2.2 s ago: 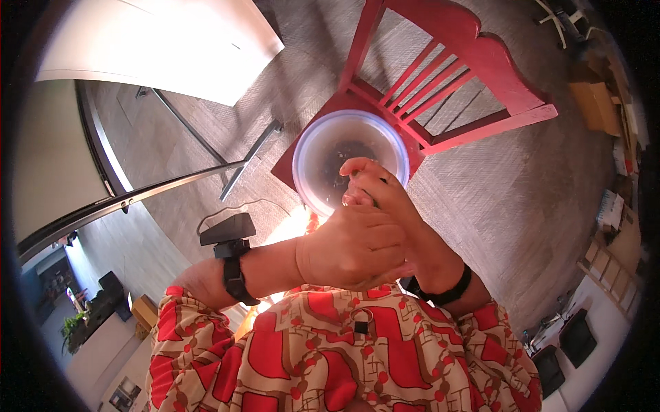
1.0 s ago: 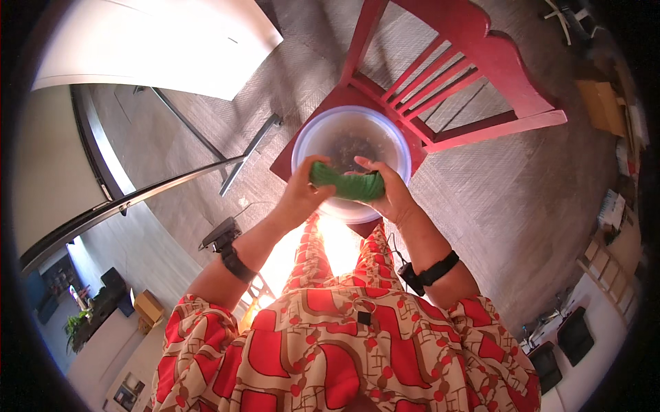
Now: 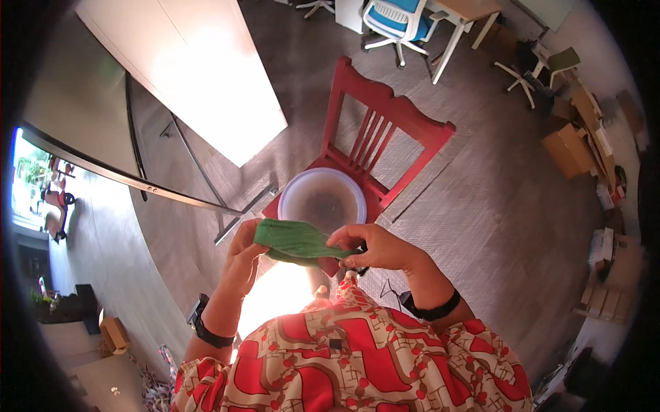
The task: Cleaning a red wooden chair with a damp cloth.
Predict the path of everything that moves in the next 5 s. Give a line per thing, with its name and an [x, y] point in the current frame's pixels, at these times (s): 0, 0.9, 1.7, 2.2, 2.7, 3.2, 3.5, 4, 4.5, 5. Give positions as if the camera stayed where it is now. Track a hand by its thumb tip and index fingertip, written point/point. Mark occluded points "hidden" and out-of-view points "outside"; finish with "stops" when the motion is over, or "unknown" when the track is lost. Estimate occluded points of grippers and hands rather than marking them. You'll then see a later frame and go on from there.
green and gray cleaning cloth: [299, 240] [373, 308] [465, 273] [462, 231] [469, 181] [422, 197] [435, 155] [402, 109] [352, 116] [406, 130]
left hand: [268, 246]/[268, 223] [337, 300]/[357, 290] [461, 259]/[463, 249] [465, 238]/[474, 212] [427, 208]/[412, 206] [429, 174]/[422, 161] [452, 154]/[436, 138] [409, 100]/[393, 83] [342, 80]/[343, 85] [406, 112]/[406, 108]
right hand: [344, 264]/[332, 244] [406, 323]/[400, 301] [483, 240]/[470, 226] [479, 211]/[475, 210] [518, 205]/[509, 203] [460, 111]/[443, 106] [429, 122]/[414, 114] [438, 139]/[415, 125] [440, 145]/[419, 129] [442, 134]/[419, 124]

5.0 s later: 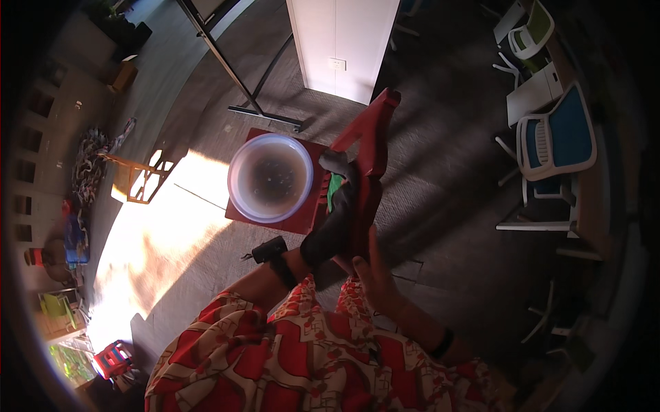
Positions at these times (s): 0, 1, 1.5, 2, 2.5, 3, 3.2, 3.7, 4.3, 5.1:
green and gray cleaning cloth: [336, 211] [350, 231] [317, 265] [332, 281] [404, 254] [352, 263] [356, 249] [346, 241] [377, 140] [351, 165]
left hand: [357, 201]/[373, 200] [373, 231]/[371, 200] [334, 254]/[335, 246] [364, 313]/[379, 305] [317, 264]/[324, 260] [342, 247]/[340, 217] [347, 248]/[341, 219] [359, 270]/[340, 216] [354, 280]/[330, 226] [332, 308]/[311, 260]
right hand: [359, 259]/[371, 226] [370, 256]/[380, 226] [372, 254]/[377, 226] [353, 295]/[350, 288] [393, 260]/[398, 241] [321, 263]/[338, 239] [342, 247]/[346, 234] [341, 225]/[332, 216] [360, 128]/[353, 122] [330, 144]/[332, 141]

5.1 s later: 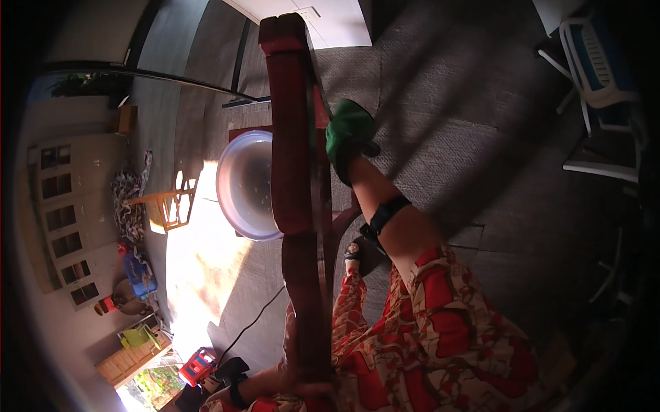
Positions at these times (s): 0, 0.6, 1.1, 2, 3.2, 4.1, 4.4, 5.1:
green and gray cleaning cloth: [350, 137] [355, 130] [394, 138] [340, 217] [348, 297] [326, 284] [321, 281] [321, 306]
right hand: [310, 121]/[313, 114] [313, 103]/[306, 103] [392, 112]/[399, 103] [333, 227]/[335, 226] [346, 287]/[331, 277] [345, 289]/[339, 281] [347, 287]/[344, 279] [331, 294]/[319, 288]

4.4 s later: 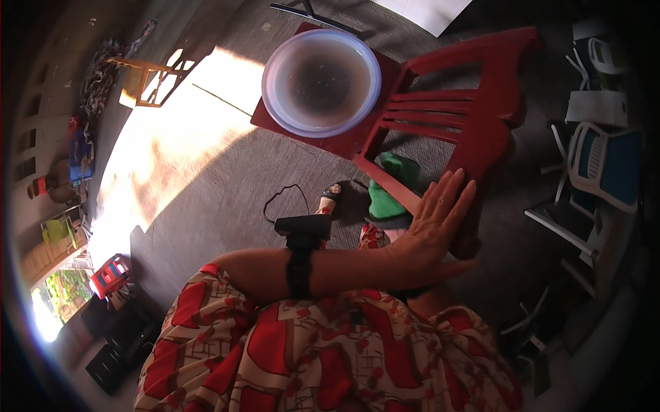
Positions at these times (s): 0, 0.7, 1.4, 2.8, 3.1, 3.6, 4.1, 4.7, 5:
green and gray cleaning cloth: [392, 191] [344, 225] [411, 212] [348, 190] [401, 131] [491, 63] [449, 24] [418, 181] [389, 210]
left hand: [466, 264]/[471, 181] [321, 198]/[347, 204] [415, 231]/[418, 207] [345, 199]/[359, 184] [396, 221]/[412, 187] [500, 104]/[512, 90] [475, 40]/[476, 31] [442, 204]/[456, 185] [408, 238]/[422, 221]
right hand: [422, 202]/[417, 194] [359, 215]/[348, 205] [475, 288]/[504, 220] [451, 256]/[459, 236] [435, 255]/[456, 228] [418, 246]/[426, 222] [411, 249]/[421, 228] [428, 251]/[457, 215] [441, 258]/[460, 206]

